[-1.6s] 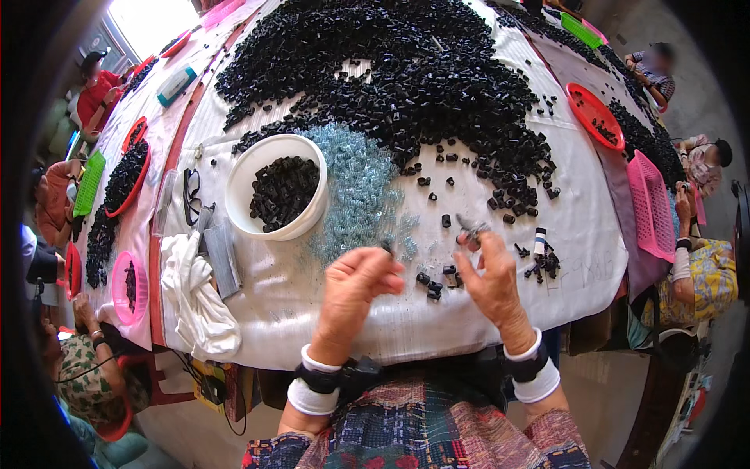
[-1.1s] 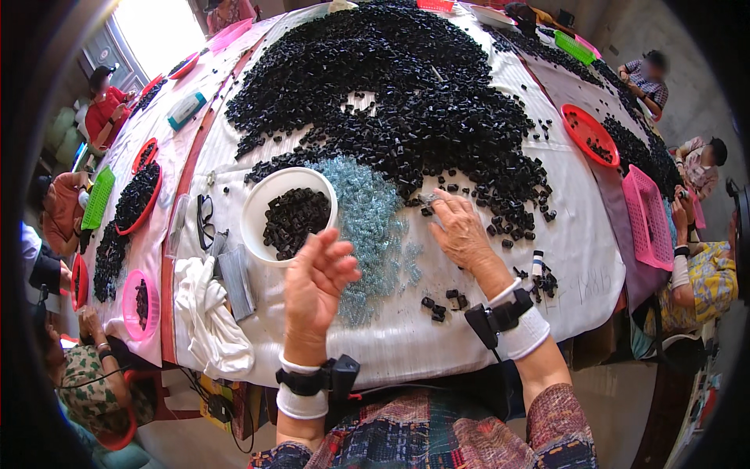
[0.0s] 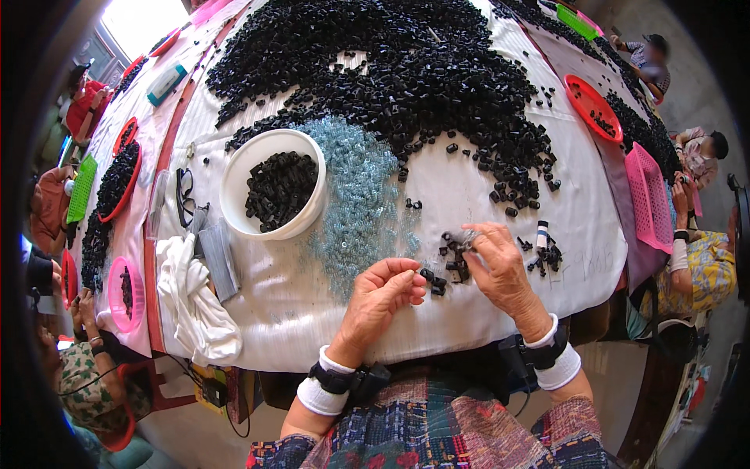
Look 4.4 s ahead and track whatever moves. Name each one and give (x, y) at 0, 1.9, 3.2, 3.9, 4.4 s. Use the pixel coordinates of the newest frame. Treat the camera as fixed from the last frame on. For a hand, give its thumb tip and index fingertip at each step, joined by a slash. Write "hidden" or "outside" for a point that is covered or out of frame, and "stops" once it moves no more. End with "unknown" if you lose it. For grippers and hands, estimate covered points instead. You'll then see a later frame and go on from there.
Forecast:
small glue bottle with crusted grey nozzle: (468, 239) (447, 250) (434, 268) (448, 265) (448, 219)
left hand: (407, 271)/(417, 266) (415, 283)/(417, 269) (429, 290)/(425, 277) stops
right hand: (469, 258)/(468, 246) (452, 274)/(449, 260) (444, 289)/(440, 277) (446, 279)/(439, 258) (453, 233)/(453, 227)

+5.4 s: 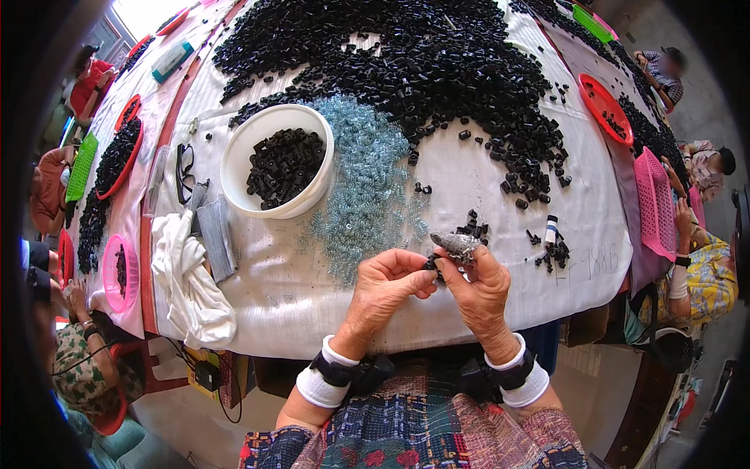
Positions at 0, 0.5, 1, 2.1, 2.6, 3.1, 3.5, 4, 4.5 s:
small glue bottle with crusted grey nozzle: (459, 246) (457, 249) (451, 254) (449, 242) (439, 258) (439, 258) (439, 261) (438, 263) (469, 241)
left hand: (431, 273)/(428, 264) (432, 274)/(428, 264) (435, 275)/(431, 269) (426, 263)/(429, 264) (427, 267)/(428, 265) (426, 268)/(428, 269) (426, 270)/(429, 268) (422, 268)/(427, 269) (418, 257)/(426, 262)
right hand: (440, 262)/(446, 244) (442, 262)/(448, 252) (448, 268)/(452, 258) (435, 277)/(448, 256) (428, 283)/(442, 273) (424, 281)/(441, 272) (426, 282)/(443, 277) (425, 283)/(442, 274) (448, 279)/(461, 267)

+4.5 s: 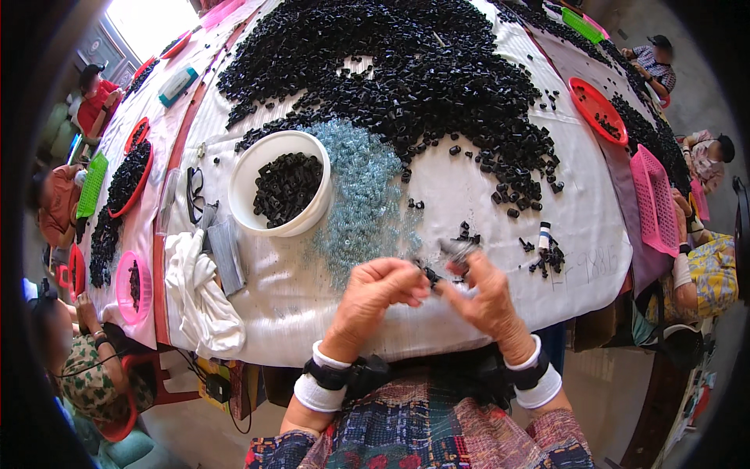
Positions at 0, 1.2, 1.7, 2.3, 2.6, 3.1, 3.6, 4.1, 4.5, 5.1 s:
small glue bottle with crusted grey nozzle: (461, 251) (445, 279) (487, 219) (487, 240) (462, 256) (472, 248) (433, 246) (444, 235) (445, 234) (417, 236)
small black plastic cap: hidden hidden (429, 280) (433, 283) (436, 283) (434, 285) (412, 269) (421, 269) (403, 263) (402, 263)
left hand: (411, 268)/(420, 273) (432, 288)/(436, 283) (425, 283)/(428, 279) (429, 289)/(430, 282) (435, 290)/(434, 282) (434, 290)/(432, 283) (409, 276)/(410, 268) (420, 277)/(419, 269) (402, 270)/(401, 262) (397, 270)/(397, 261)
right hand: (442, 289)/(454, 276) (440, 300)/(440, 272) (491, 232)/(489, 222) (469, 263)/(475, 244) (449, 281)/(453, 262) (463, 271)/(466, 259) (437, 266)/(435, 251) (448, 258)/(447, 242) (448, 255)/(447, 243) (419, 265)/(421, 243)

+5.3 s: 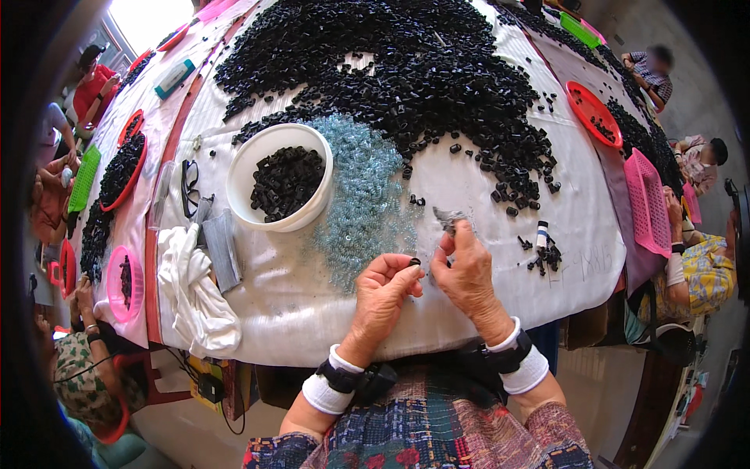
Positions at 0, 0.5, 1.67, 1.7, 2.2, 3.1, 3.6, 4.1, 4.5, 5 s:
small glue bottle with crusted grey nozzle: (451, 220) (442, 260) (462, 229) (462, 228) (461, 235) (462, 249) (464, 249) (465, 253) (462, 258) (488, 234)
small black plastic cap: (415, 263) (428, 276) (448, 259) (448, 259) (443, 261) (441, 271) stops
left hand: (412, 269)/(411, 260) (429, 282)/(426, 274) (446, 265)/(446, 255) (445, 265)/(446, 255) (440, 267)/(441, 260) (440, 277)/(440, 267) stops
right hand: (446, 248)/(448, 226) (447, 272)/(448, 266) (459, 250)/(465, 247) (459, 250)/(464, 248) (457, 254)/(461, 249) (455, 268)/(456, 255) (456, 271)/(456, 256) (455, 270)/(457, 252) (456, 271)/(458, 250) (476, 257)/(476, 240)

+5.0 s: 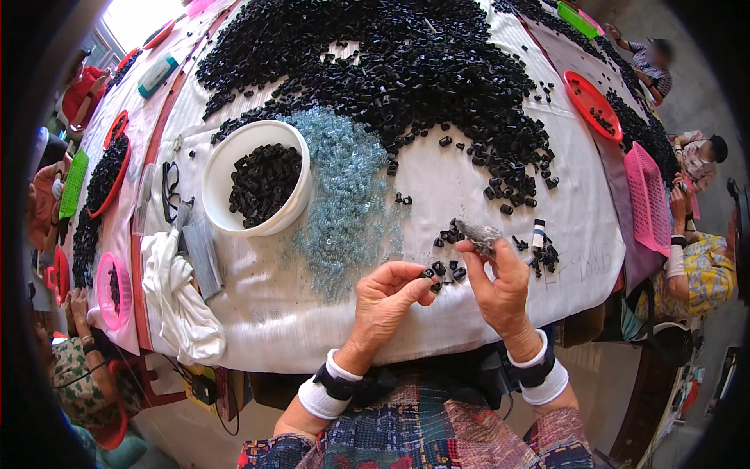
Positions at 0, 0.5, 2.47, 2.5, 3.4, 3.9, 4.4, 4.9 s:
small glue bottle with crusted grey nozzle: (482, 236) (432, 237) (445, 262) (446, 262) (437, 256) (437, 265) (442, 264) (441, 272)
left hand: (426, 284)/(425, 271) (419, 278)/(419, 267) (427, 281)/(425, 270) (427, 281)/(426, 270) (421, 272)/(426, 271) (426, 275)/(430, 277) (425, 275)/(429, 276) (429, 282)/(432, 285)
right hand: (468, 260)/(468, 243) (443, 257)/(437, 243) (443, 274)/(443, 261) (444, 275)/(443, 262) (426, 290)/(439, 261) (429, 289)/(436, 270) (431, 287)/(444, 272) (433, 292)/(448, 284)

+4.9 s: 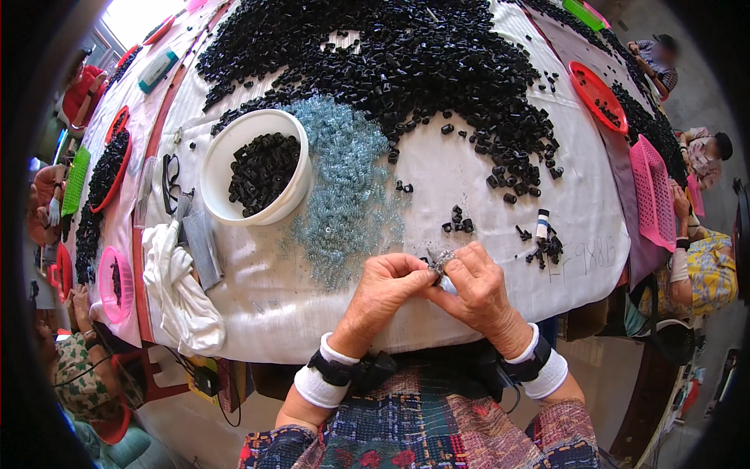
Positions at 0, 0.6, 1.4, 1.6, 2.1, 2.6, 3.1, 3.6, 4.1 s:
small glue bottle with crusted grey nozzle: (442, 261) (446, 258) (458, 243) (453, 248) (450, 253) (441, 255) (438, 259) (443, 257) (450, 257)
right hand: (434, 282)/(449, 273) (432, 279)/(449, 268) (448, 264)/(449, 247) (448, 261)/(454, 255) (451, 267)/(454, 256) (427, 287)/(438, 258) (431, 280)/(443, 270) (430, 281)/(447, 269) (434, 275)/(456, 275)

